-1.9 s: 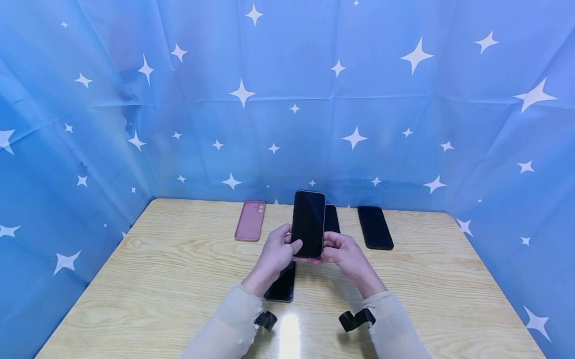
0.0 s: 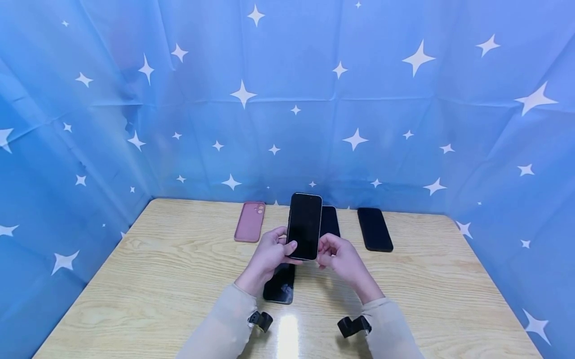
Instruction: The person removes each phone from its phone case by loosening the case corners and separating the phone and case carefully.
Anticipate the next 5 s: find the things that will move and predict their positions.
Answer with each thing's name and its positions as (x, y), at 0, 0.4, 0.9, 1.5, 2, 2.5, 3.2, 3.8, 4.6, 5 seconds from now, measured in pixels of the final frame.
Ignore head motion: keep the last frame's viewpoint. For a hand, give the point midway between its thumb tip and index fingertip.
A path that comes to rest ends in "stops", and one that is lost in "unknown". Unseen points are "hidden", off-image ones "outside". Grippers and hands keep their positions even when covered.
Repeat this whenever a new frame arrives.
black-screen smartphone: (304, 226) (306, 226) (307, 227) (309, 228) (312, 230) (316, 227) (324, 234) (323, 251) (324, 271) (324, 277)
black phone case: (303, 226) (304, 226) (301, 225) (294, 225) (294, 226) (296, 225) (293, 223) (288, 220) (285, 216) (284, 215)
left hand: (305, 238) (309, 238) (309, 241) (308, 240) (306, 240) (302, 238) (293, 235) (288, 231) (284, 227) (283, 225)
right hand: (325, 255) (323, 251) (324, 252) (326, 251) (329, 251) (333, 249) (342, 257) (341, 275) (342, 296) (344, 301)

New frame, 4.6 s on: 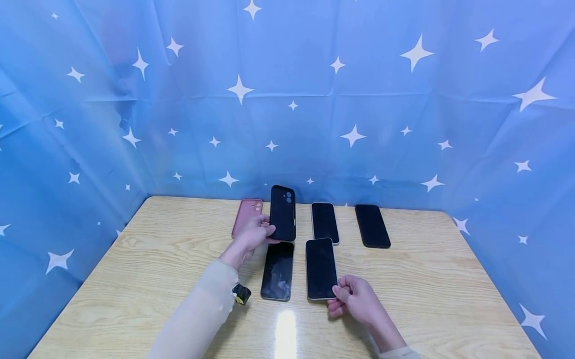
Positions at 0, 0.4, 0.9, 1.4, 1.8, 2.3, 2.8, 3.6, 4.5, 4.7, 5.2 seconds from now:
left hand: (282, 224) (281, 223) (281, 222) (280, 222) (282, 222) (280, 225) (273, 228) (278, 218) (299, 221) (306, 223) (315, 228)
right hand: (340, 293) (342, 298) (342, 301) (344, 303) (345, 304) (346, 305) (346, 305) (347, 301) (358, 266) (362, 255) (363, 241)

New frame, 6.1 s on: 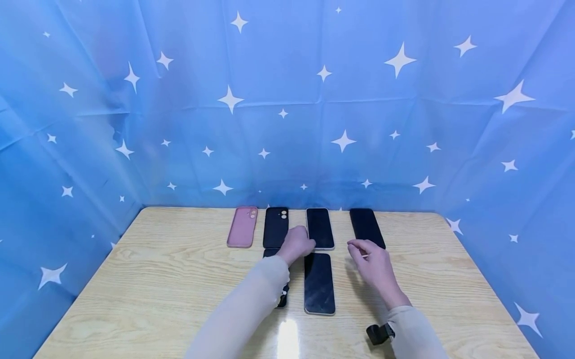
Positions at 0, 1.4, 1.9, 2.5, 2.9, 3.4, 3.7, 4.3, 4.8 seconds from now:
black-screen smartphone: (320, 227) (317, 228) (315, 225) (312, 225) (313, 230) (318, 235) (318, 238) (317, 238) (319, 242)
light blue phone case: (320, 228) (317, 229) (315, 226) (312, 226) (313, 230) (318, 235) (318, 239) stops
left hand: (315, 243) (314, 235) (311, 232) (304, 235) (306, 240) (310, 247) (312, 250) (314, 256) (312, 261)
right hand: (356, 245) (357, 249) (358, 246) (352, 241) (345, 232) (341, 224) (340, 226) (340, 223) (343, 217)

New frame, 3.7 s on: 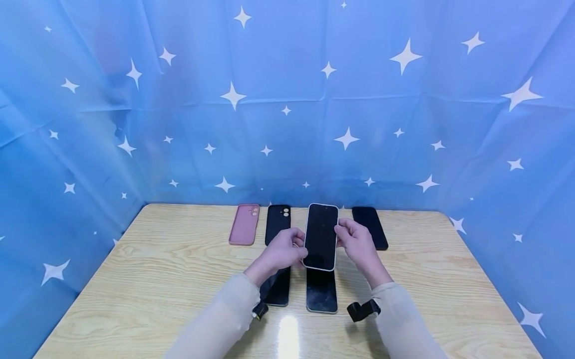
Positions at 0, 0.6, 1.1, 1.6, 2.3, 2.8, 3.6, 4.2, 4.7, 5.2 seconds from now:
black-screen smartphone: (321, 236) (320, 237) (322, 241) (322, 244) (322, 246) (324, 247) (319, 239) (314, 228) (310, 222) (310, 221)
light blue phone case: (321, 237) (320, 238) (322, 241) (322, 244) (322, 246) (324, 247) (319, 239) (314, 229) (309, 223) (310, 222)
left hand: (314, 248) (317, 255) (315, 259) (312, 261) (311, 262) (316, 264) (313, 255) (315, 246) (313, 236) (313, 236)
right hand: (343, 224) (343, 221) (346, 216) (348, 214) (347, 217) (345, 221) (343, 222) (335, 231) (329, 240) (330, 248)

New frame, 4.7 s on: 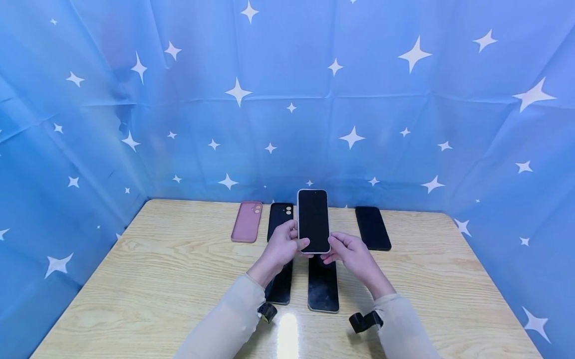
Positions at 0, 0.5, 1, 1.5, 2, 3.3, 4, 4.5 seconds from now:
black-screen smartphone: (314, 221) (314, 220) (319, 225) (317, 223) (316, 223) (316, 225) (320, 224) (327, 225)
right hand: (333, 240) (333, 248) (336, 253) (335, 252) (332, 250) (335, 248) (338, 249) (346, 248)

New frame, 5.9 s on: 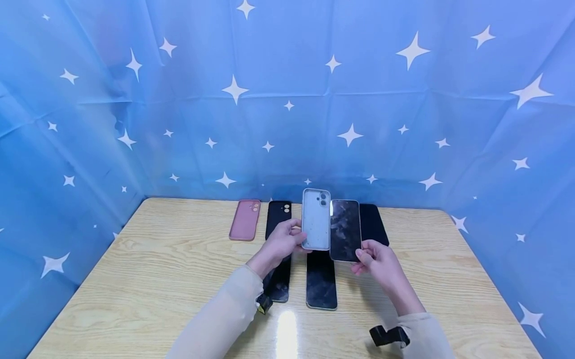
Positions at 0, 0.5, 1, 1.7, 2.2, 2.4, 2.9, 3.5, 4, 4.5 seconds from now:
black-screen smartphone: (346, 230) (355, 238) (360, 249) (364, 265) (364, 274) (365, 276) (366, 281) stops
left hand: (315, 231) (315, 228) (316, 225) (317, 224) (319, 222) (320, 222) (321, 221) (320, 225) (318, 228) (316, 231)
right hand: (365, 252) (374, 259) (380, 270) (384, 287) (386, 295) (386, 297) (388, 302) (392, 306) stops

